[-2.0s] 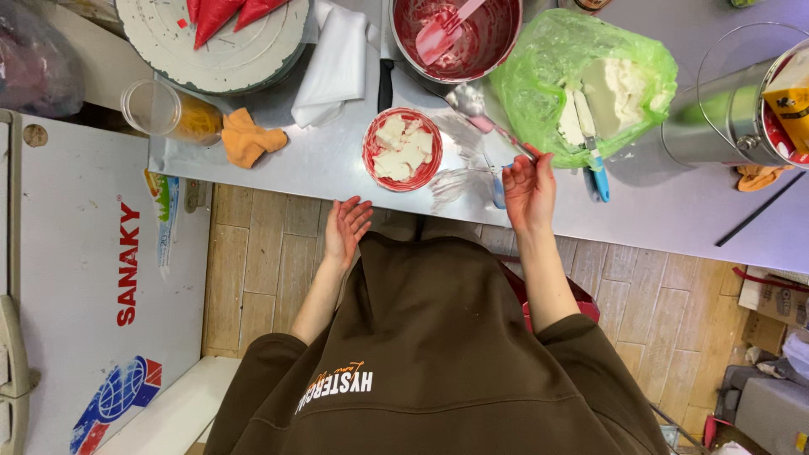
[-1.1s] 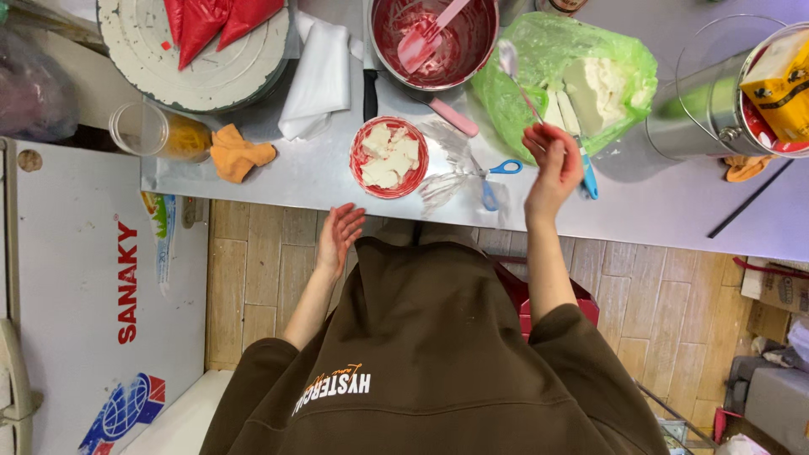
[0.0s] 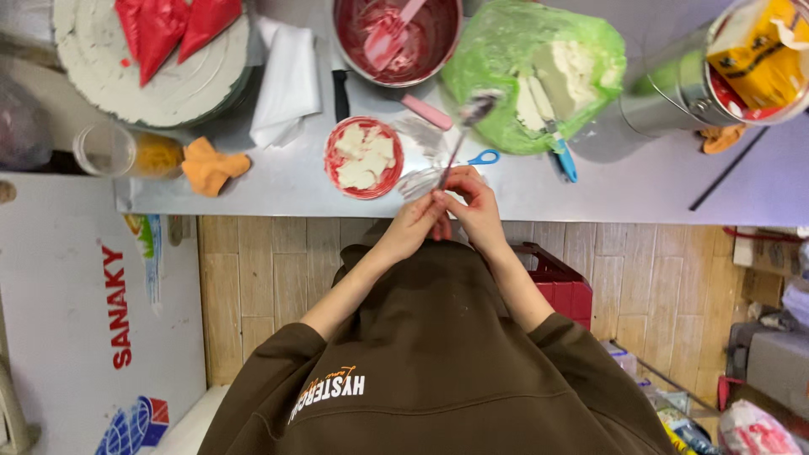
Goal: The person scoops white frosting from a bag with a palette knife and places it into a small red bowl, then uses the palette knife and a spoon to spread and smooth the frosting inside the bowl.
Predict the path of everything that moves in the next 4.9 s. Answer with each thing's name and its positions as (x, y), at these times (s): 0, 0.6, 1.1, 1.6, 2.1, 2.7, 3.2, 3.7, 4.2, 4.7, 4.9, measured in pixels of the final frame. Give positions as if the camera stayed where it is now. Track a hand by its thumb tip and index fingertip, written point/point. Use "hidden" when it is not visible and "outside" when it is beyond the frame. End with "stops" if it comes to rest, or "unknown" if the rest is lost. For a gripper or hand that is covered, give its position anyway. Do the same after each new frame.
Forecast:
metal spoon: (463, 136) (405, 168) (389, 183) (361, 200) (372, 195) (375, 196) (345, 177) (340, 178) (351, 186) stops
blue-handled palette knife: (551, 128) (548, 120) (420, 177) (377, 192) (393, 188) (392, 191) (393, 198) (391, 165) (387, 161) (382, 165) (382, 171)
left hand: (443, 206)/(448, 212) (402, 211)/(414, 210) (360, 210)/(358, 209) (335, 233)/(333, 232) (337, 223)/(343, 216) (339, 224)/(343, 217) (319, 220)/(320, 214) (333, 216)/(343, 231) (342, 223)/(349, 240) stops
right hand: (441, 195)/(441, 189) (556, 157)/(567, 139) (443, 198)/(434, 200) (403, 210)/(390, 210) (415, 209)/(404, 209) (413, 212)/(407, 212) (413, 217)/(407, 216) (412, 204)/(412, 177) (407, 201)/(405, 169) (404, 204)/(401, 174) (404, 206)/(399, 175)

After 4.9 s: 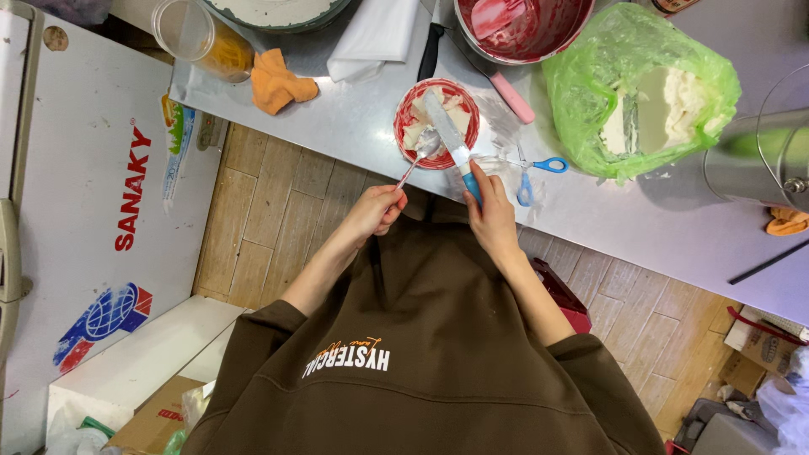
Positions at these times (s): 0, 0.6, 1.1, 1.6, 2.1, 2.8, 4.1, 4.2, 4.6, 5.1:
metal spoon: (417, 159) (416, 161) (420, 152) (418, 154) (416, 161) (422, 156) (401, 136) (400, 137) (403, 137) (403, 146)
blue-handled palette knife: (456, 150) (452, 155) (470, 146) (458, 154) (460, 176) (476, 190) (451, 177) (451, 182) (449, 184) (465, 160)
left hand: (398, 191)/(398, 207) (401, 187)/(398, 203) (400, 182)/(400, 199) (398, 176)/(398, 192) (396, 179)/(389, 185) (401, 180)/(402, 195) (389, 174)/(394, 192) (390, 174)/(395, 192) (390, 176)/(397, 193) (389, 182)/(395, 199)
right hand: (466, 193)/(473, 161) (462, 196)/(468, 163) (491, 183)/(473, 169) (469, 196)/(476, 165) (478, 214)/(480, 186) (499, 224)/(498, 196) (476, 210)/(474, 190) (470, 211)/(468, 189) (467, 213)/(466, 187) (484, 205)/(487, 180)

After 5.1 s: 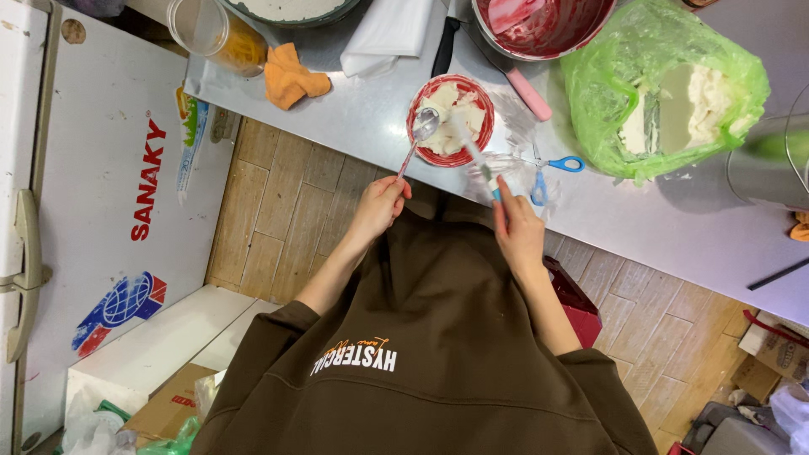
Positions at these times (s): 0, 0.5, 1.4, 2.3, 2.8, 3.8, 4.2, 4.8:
metal spoon: (415, 143) (411, 142) (417, 151) (424, 137) (413, 115) (414, 135) (408, 117) (407, 128)
blue-handled palette knife: (478, 158) (496, 173) (471, 163) (486, 156) (498, 155) (498, 174) (502, 184) (464, 171)
left hand: (400, 180)/(406, 197) (390, 172)/(398, 199) (395, 172)/(391, 177) (405, 155)/(395, 164) (386, 142)/(379, 156) (394, 156)/(390, 160) (387, 147)/(385, 169) (389, 160)/(382, 179)
right hand: (496, 203)/(500, 179) (521, 200)/(503, 195) (495, 193)/(494, 172) (514, 183)/(491, 182) (515, 194)/(522, 167) (509, 217)/(519, 187) (509, 212)/(512, 183) (484, 206)/(484, 180)

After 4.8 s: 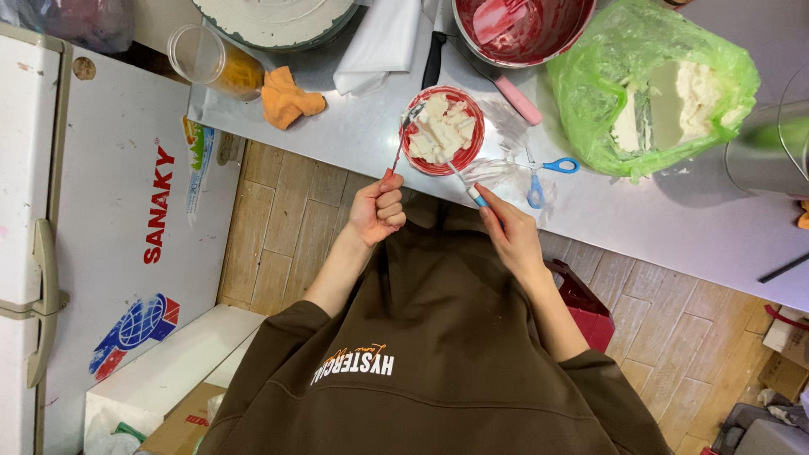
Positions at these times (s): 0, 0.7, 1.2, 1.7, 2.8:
metal spoon: (402, 139) (402, 143) (424, 146) (429, 142) (579, 202)
blue-handled palette knife: (460, 177) (481, 169) (493, 186) (574, 165) (661, 188)
left hand: (387, 171)/(381, 190) (386, 174)/(379, 194) (405, 174)/(402, 195) (400, 170)/(404, 189) (550, 218)/(547, 223)
right hand: (482, 210)/(480, 184) (507, 195)/(494, 192) (519, 206)/(508, 203) (567, 202)/(578, 183) (660, 243)/(674, 228)

